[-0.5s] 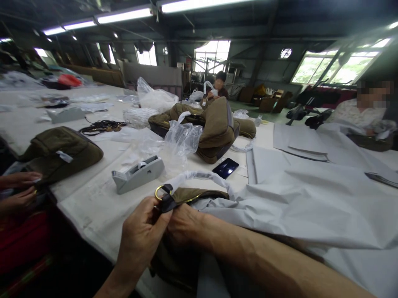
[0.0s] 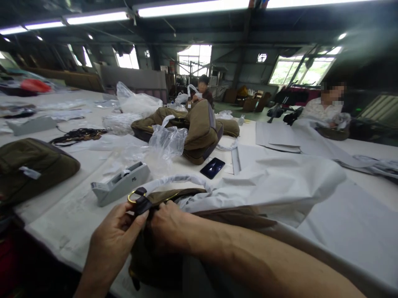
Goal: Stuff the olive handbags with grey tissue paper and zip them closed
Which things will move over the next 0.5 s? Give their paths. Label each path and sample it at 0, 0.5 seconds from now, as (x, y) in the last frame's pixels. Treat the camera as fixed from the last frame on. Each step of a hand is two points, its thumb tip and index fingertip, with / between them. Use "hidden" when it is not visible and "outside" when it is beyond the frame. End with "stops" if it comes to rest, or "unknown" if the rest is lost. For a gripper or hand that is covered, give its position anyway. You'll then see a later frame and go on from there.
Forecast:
olive handbag with gold ring: (163, 252) (174, 239)
large grey tissue paper sheet: (264, 195) (251, 183)
left hand: (145, 214)/(137, 204) (167, 232)/(177, 227)
right hand: (152, 249)/(147, 224) (236, 275)/(230, 239)

